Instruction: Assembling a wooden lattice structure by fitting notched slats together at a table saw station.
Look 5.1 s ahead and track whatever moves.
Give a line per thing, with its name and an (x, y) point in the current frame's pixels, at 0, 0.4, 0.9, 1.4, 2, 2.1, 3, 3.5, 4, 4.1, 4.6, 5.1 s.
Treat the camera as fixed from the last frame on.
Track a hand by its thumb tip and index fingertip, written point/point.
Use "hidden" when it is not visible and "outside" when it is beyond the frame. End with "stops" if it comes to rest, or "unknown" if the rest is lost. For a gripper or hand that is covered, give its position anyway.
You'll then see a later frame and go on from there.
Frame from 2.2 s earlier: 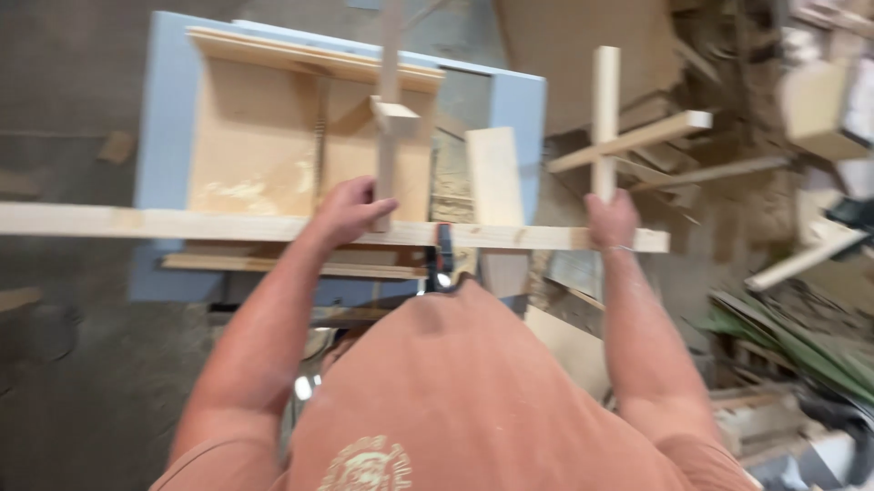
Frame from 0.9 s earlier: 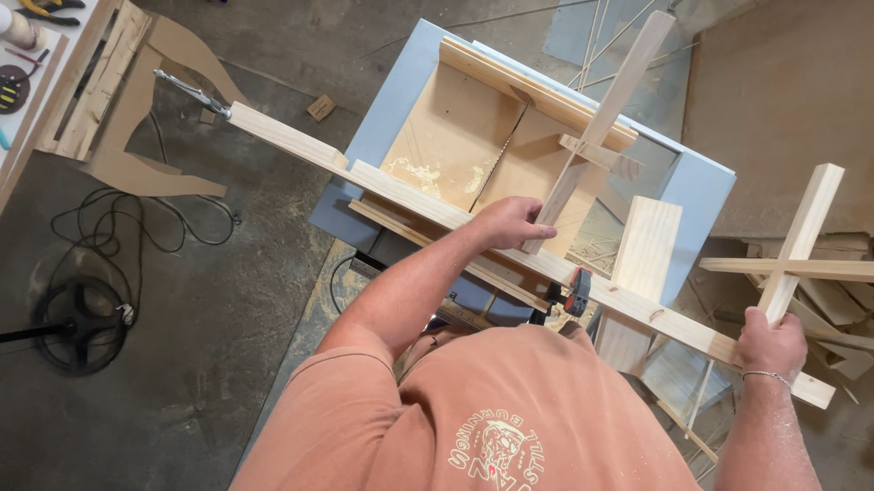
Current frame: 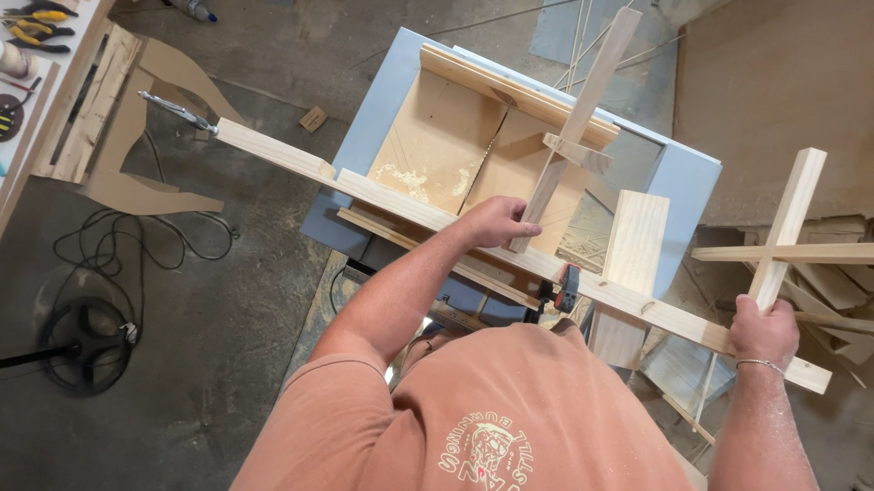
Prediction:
wooden slat cross: (565, 147) (565, 148) (581, 158) (655, 176) (671, 195) (674, 198) (668, 195) (663, 193) (670, 197) (669, 199) (657, 189) (586, 145)
left hand: (540, 232)/(535, 227) (535, 232)/(534, 231) (549, 242)/(551, 235) (611, 268)/(613, 257) (632, 283)/(628, 273) (630, 283)/(626, 274) (628, 282)/(618, 275) (626, 280)/(616, 273) (627, 282)/(620, 275) (627, 283)/(621, 275) (617, 275)/(607, 267) (566, 232)/(562, 231)
right hand: (748, 305)/(750, 315) (747, 301)/(751, 310) (734, 298)/(749, 307) (733, 298)/(749, 305) (733, 295)/(746, 303) (733, 295)/(745, 302) (732, 294)/(745, 302) (733, 293)/(747, 302) (732, 294)/(746, 301) (732, 294)/(746, 301) (732, 293)/(746, 302) (741, 300)/(746, 313)

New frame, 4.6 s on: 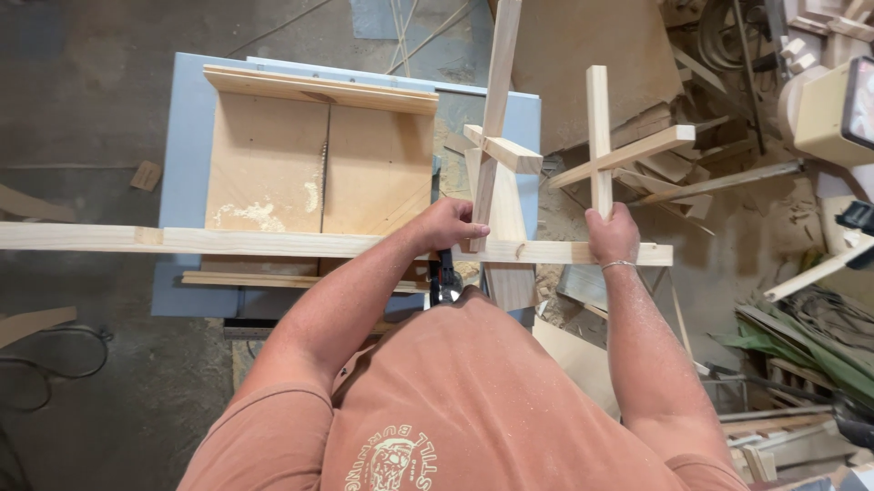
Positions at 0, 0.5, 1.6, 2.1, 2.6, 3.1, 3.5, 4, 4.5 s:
wooden slat cross: (492, 145) (409, 126) (416, 139) (409, 135) (397, 134) (384, 134) stops
left hand: (488, 235)/(479, 230) (424, 215)/(422, 215) (423, 228)/(423, 219) (415, 227)/(412, 221) (399, 225)/(399, 223) (389, 226)/(382, 228) stops

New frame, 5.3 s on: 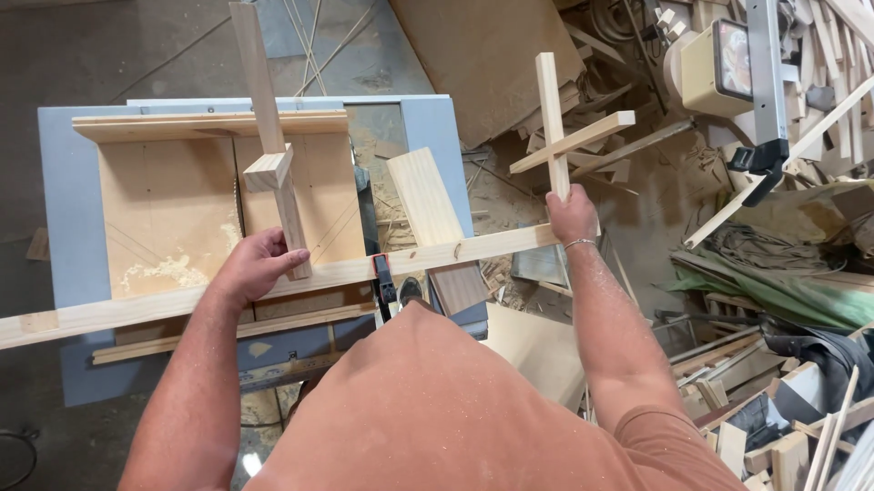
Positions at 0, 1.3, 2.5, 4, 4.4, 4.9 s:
wooden slat cross: (556, 149) (551, 145) (529, 147) stops
right hand: (546, 195)/(559, 198) (548, 186)/(558, 187) (528, 190)/(538, 192) (530, 188)/(544, 197) stops

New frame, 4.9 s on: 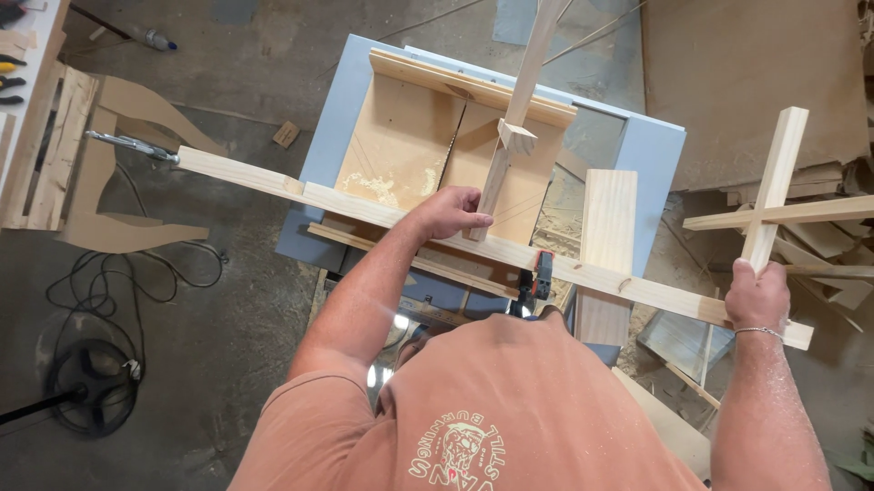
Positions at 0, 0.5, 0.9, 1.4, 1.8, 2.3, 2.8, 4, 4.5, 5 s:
left hand: (490, 222)/(483, 220) (491, 221)/(480, 219) (487, 221)/(484, 216) (485, 222)/(481, 214) (487, 223)/(482, 213) (489, 223)/(485, 214) (489, 223)/(486, 215) (481, 219)/(465, 217) (490, 221)/(483, 218) (496, 222)/(490, 220)

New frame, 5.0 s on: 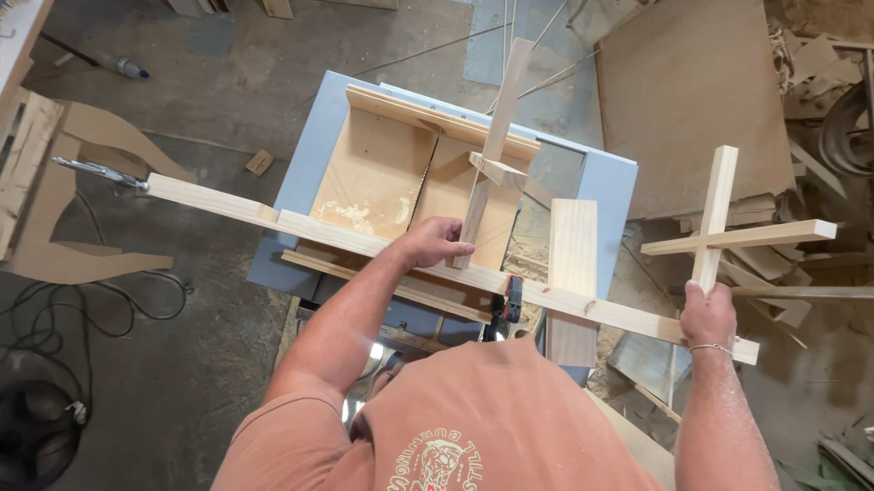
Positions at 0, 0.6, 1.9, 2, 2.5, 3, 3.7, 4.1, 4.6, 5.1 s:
wooden slat cross: (489, 166) (506, 172) (532, 181) (532, 181) (533, 182) (531, 180) (533, 164) (466, 123) (279, 220) (127, 350)
wooden slat cross: (712, 240) (710, 241) (709, 240) (720, 242) (666, 221) (581, 209) (685, 275) (758, 292) (658, 257) (678, 241)
left hand: (472, 250)/(466, 248) (485, 254)/(474, 254) (508, 261)/(494, 260) (507, 262)/(494, 260) (511, 264)/(504, 258) (514, 263)/(511, 256) (498, 248)/(500, 235) (426, 239)/(460, 240) (333, 255)/(335, 257) (162, 381)/(201, 368)
right hand: (696, 283)/(702, 296) (696, 284)/(699, 299) (695, 282)/(698, 295) (699, 285)/(701, 297) (631, 265)/(633, 266) (559, 256)/(571, 262) (652, 316)/(631, 303) (666, 339)/(694, 323) (664, 298)/(709, 269) (619, 275)/(616, 260)

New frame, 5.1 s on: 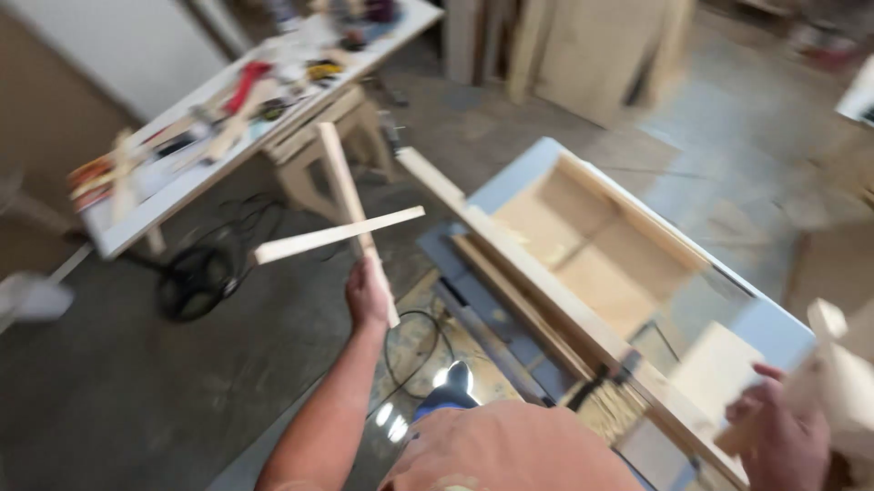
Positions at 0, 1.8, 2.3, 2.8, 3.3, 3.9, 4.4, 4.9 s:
wooden slat cross: (836, 375) (461, 193) (509, 237) (661, 344) (701, 367) (814, 400) (778, 360) (770, 359)
right hand: (754, 380)/(755, 368) (432, 219)/(437, 226) (478, 263)/(488, 269) (608, 360)/(622, 360) (644, 380)/(652, 379) (748, 398)/(745, 395) (729, 384)/(724, 372) (719, 387)/(726, 384)

